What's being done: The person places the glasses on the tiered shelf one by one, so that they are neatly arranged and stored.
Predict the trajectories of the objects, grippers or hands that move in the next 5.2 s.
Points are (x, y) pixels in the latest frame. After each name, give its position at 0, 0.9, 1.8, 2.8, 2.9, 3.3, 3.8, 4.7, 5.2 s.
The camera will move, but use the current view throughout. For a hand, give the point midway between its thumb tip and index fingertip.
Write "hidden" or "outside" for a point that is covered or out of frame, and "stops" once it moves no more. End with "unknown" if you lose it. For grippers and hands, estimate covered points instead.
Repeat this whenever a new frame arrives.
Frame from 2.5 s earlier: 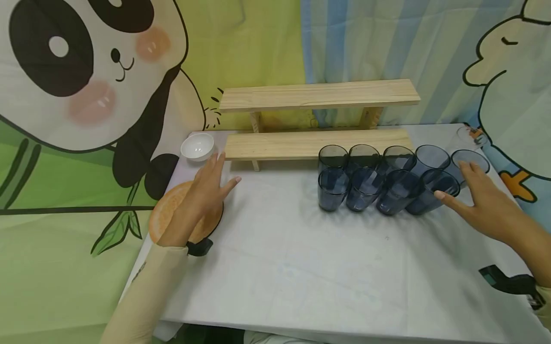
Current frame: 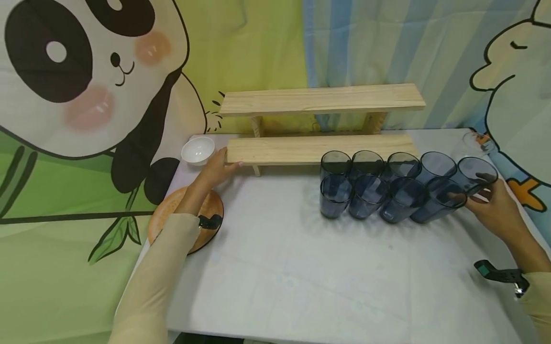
blue translucent drinking glass: (467, 179) (467, 179) (467, 179) (470, 173) (472, 171) (474, 165) (478, 157) (485, 137) (486, 120)
right hand: (466, 183) (468, 182) (467, 182) (472, 177) (474, 176) (477, 170) (477, 155) (488, 136) (486, 118)

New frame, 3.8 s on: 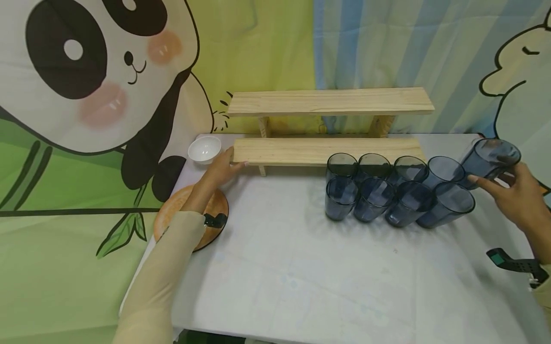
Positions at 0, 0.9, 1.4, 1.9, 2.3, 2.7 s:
blue translucent drinking glass: (486, 162) (494, 142) (495, 125) (482, 102) (469, 86) (449, 77)
right hand: (486, 160) (498, 141) (495, 123) (483, 99) (467, 81) (445, 74)

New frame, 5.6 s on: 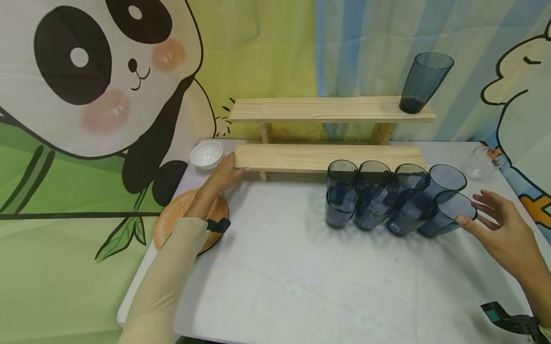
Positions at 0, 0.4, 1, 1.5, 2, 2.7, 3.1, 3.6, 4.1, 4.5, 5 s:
blue translucent drinking glass: (448, 215) (448, 215) (448, 215) (447, 215) (448, 216) (450, 219) (450, 219) (456, 216) (463, 208) (473, 199) (479, 177)
right hand: (473, 204) (456, 215) (441, 219) (441, 221) (443, 221) (447, 224) (447, 224) (452, 221) (459, 214) (469, 206) (479, 177)

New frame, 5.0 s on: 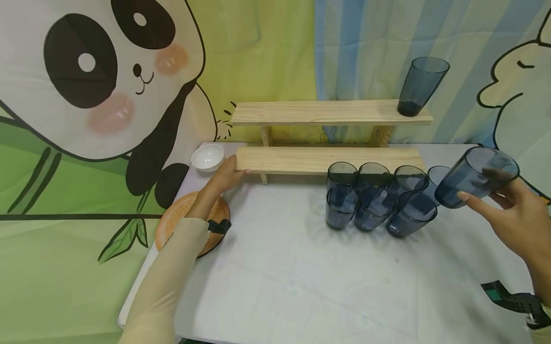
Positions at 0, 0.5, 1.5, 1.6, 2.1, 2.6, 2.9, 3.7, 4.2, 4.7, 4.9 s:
blue translucent drinking glass: (476, 177) (478, 153) (441, 122) (437, 120) (415, 110) (396, 99) (390, 92) (378, 85) stops
right hand: (475, 177) (475, 156) (439, 126) (436, 125) (414, 111) (395, 102) (391, 90) (378, 79) stops

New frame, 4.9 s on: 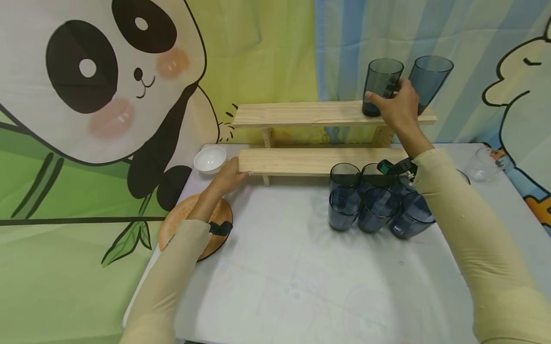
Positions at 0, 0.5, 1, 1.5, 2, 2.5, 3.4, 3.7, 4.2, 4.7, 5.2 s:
right hand: (382, 82) (387, 87) (407, 93) (438, 125) (449, 156) (455, 177) (444, 194) stops

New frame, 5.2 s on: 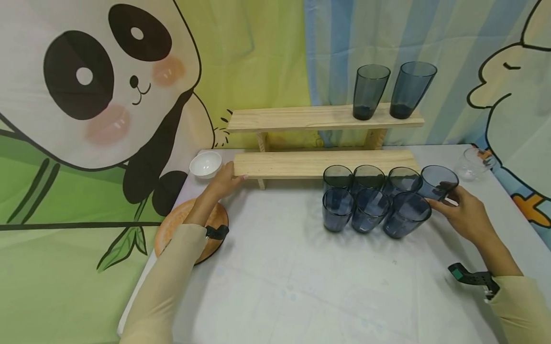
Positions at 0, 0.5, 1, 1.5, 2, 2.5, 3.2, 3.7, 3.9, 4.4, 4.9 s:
blue translucent drinking glass: (435, 185) (438, 183) (444, 172) (445, 158) (436, 145) (420, 134) (393, 130) (371, 123) (362, 120) (342, 108) (335, 99)
right hand: (435, 194) (437, 192) (445, 180) (443, 164) (436, 150) (421, 137) (392, 130) (369, 125) (361, 122) (341, 115) (333, 98)

